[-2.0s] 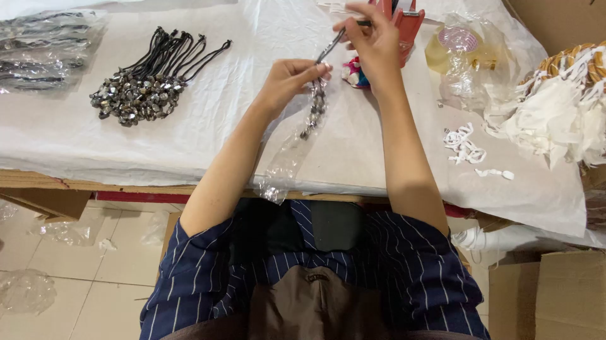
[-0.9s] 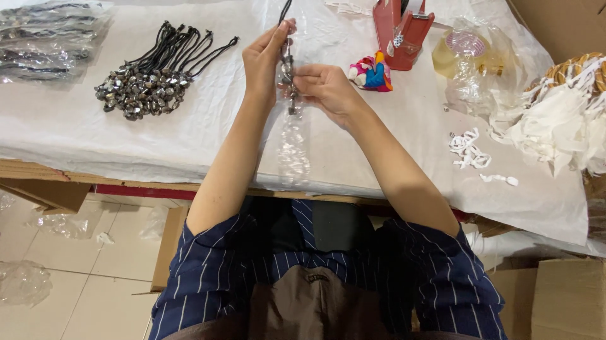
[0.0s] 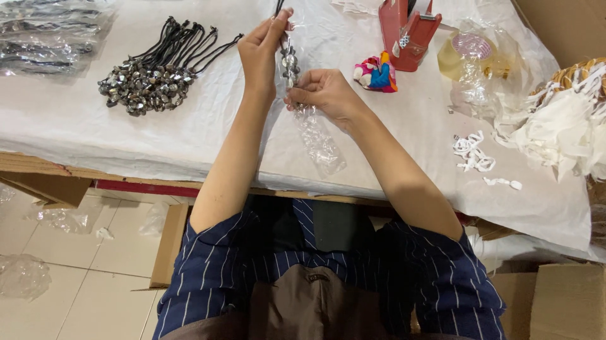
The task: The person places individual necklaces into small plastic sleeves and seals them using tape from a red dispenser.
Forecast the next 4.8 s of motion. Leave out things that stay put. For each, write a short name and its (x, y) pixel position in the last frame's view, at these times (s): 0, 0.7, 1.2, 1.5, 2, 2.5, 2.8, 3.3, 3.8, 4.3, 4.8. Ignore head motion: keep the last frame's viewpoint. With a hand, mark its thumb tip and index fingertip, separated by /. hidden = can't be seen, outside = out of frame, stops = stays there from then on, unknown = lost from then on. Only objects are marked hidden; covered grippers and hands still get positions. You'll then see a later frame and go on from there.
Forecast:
beaded necklace with black cord: (286, 49) (310, 60) (317, 60) (319, 59) (312, 63) (331, 85) (331, 93) (327, 95) (324, 93) (320, 100) (314, 97)
clear plastic sleeve: (303, 106) (322, 115) (321, 113) (323, 111) (313, 118) (319, 132) (319, 138) (317, 138) (315, 136) stops
left hand: (285, 15)/(293, 14) (306, 28)/(313, 24) (315, 43)/(311, 37) (312, 40)/(312, 33) (315, 39)/(316, 49) (337, 67)/(340, 69) (341, 76)/(341, 82) (336, 71)/(334, 79) (333, 64)/(335, 71) (333, 64)/(333, 69) (328, 54)/(325, 62)
right hand: (286, 93)/(298, 93) (314, 58)/(315, 59) (322, 48)/(321, 43) (326, 46)/(330, 43) (319, 54)/(322, 47) (357, 24)/(356, 26) (347, 28)/(340, 37) (347, 28)/(335, 35) (347, 29)/(334, 28) (333, 38)/(321, 37) (329, 39)/(329, 28)

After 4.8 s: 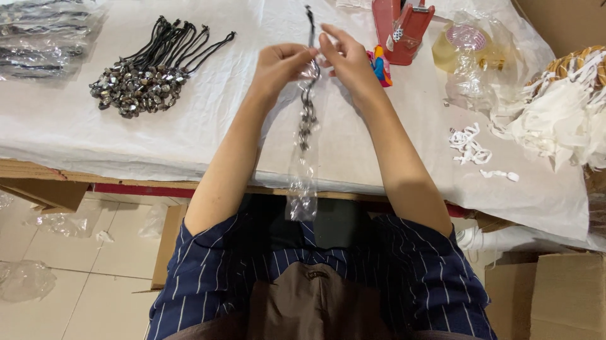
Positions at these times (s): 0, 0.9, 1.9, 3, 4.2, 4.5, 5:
beaded necklace with black cord: (307, 94) (294, 78) (280, 64) (303, 83) (337, 55) (348, 47) (377, 43)
clear plastic sleeve: (306, 136) (306, 115) (295, 104) (301, 118) (314, 89) (328, 80) (360, 60)
left hand: (319, 51)/(317, 58) (291, 20)/(295, 25) (266, 6)/(272, 11) (308, 35)/(310, 37) (322, 60)/(324, 69) (333, 86)/(339, 75) (321, 106)/(332, 89)
right hand: (320, 35)/(320, 24) (294, 72)/(294, 81) (289, 78)/(278, 83) (306, 51)/(298, 53) (356, 16)/(351, 11) (373, 8)/outside outside

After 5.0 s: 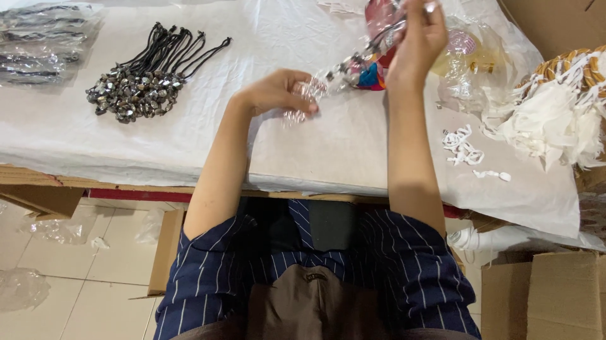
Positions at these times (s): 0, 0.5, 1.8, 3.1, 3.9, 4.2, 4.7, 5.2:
beaded necklace with black cord: (369, 49) outside (352, 27) (296, 63) (265, 61) (281, 41) (317, 39) (335, 35)
clear plastic sleeve: (352, 66) (364, 9) (350, 33) (297, 67) (273, 68) (292, 47) (326, 37) (343, 32)
left hand: (315, 111)/(325, 95) (311, 84)/(310, 72) (303, 42)/(314, 55) (260, 15)/(250, 2) (215, 9)/(206, 6) (221, 13)/(209, 13) (269, 38)/(251, 24) (285, 45)/(278, 35)
right hand: outside/(410, 2) outside (459, 16)/(472, 6) (326, 90)/(322, 85) (310, 109)/(302, 120) (334, 64)/(342, 58) (376, 32)/(384, 30) (399, 17)/(403, 7)

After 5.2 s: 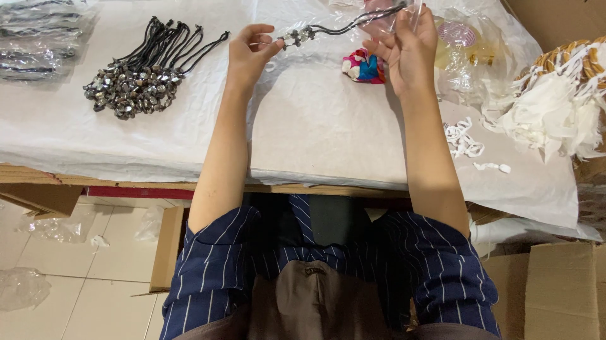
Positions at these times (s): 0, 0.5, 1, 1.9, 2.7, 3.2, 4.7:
beaded necklace with black cord: (333, 31) (303, 44) (286, 80) (299, 82) (303, 92) (304, 91) (297, 80)
clear plastic sleeve: (341, 28) (308, 46) (291, 85) (303, 91) (306, 108) (311, 105) (298, 84)
multicolored cloth bundle: (365, 67) (355, 67) (349, 67) (299, 120) (307, 183) (355, 68) (354, 65)
left hand: (281, 42)/(274, 31) (262, 22)/(261, 17) (276, 50)/(277, 49) (293, 68)/(305, 59) (295, 68)/(307, 61) (293, 66)/(301, 49) (297, 61)/(298, 63)
right hand: (399, 12)/(403, 2) (339, 69)/(343, 54) (346, 73)/(341, 56) (296, 137)/(288, 134) (314, 184)/(310, 199) (358, 67)/(346, 51) (302, 125)/(298, 96)

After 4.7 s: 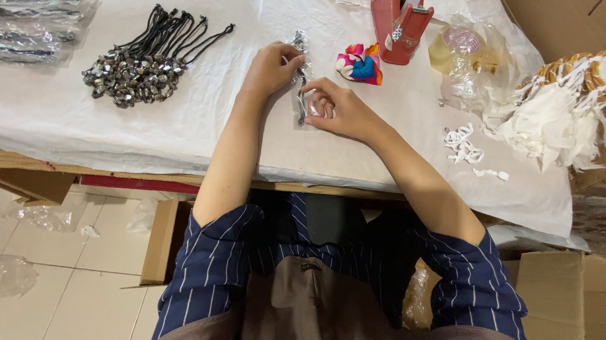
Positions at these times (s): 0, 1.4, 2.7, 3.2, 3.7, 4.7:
left hand: (302, 58)/(303, 61) (295, 121)/(304, 113) stops
right hand: (305, 121)/(303, 93) outside (422, 13)/(416, 12) (432, 20)/(413, 20) (442, 15)/(415, 34) (424, 6)/(413, 19)

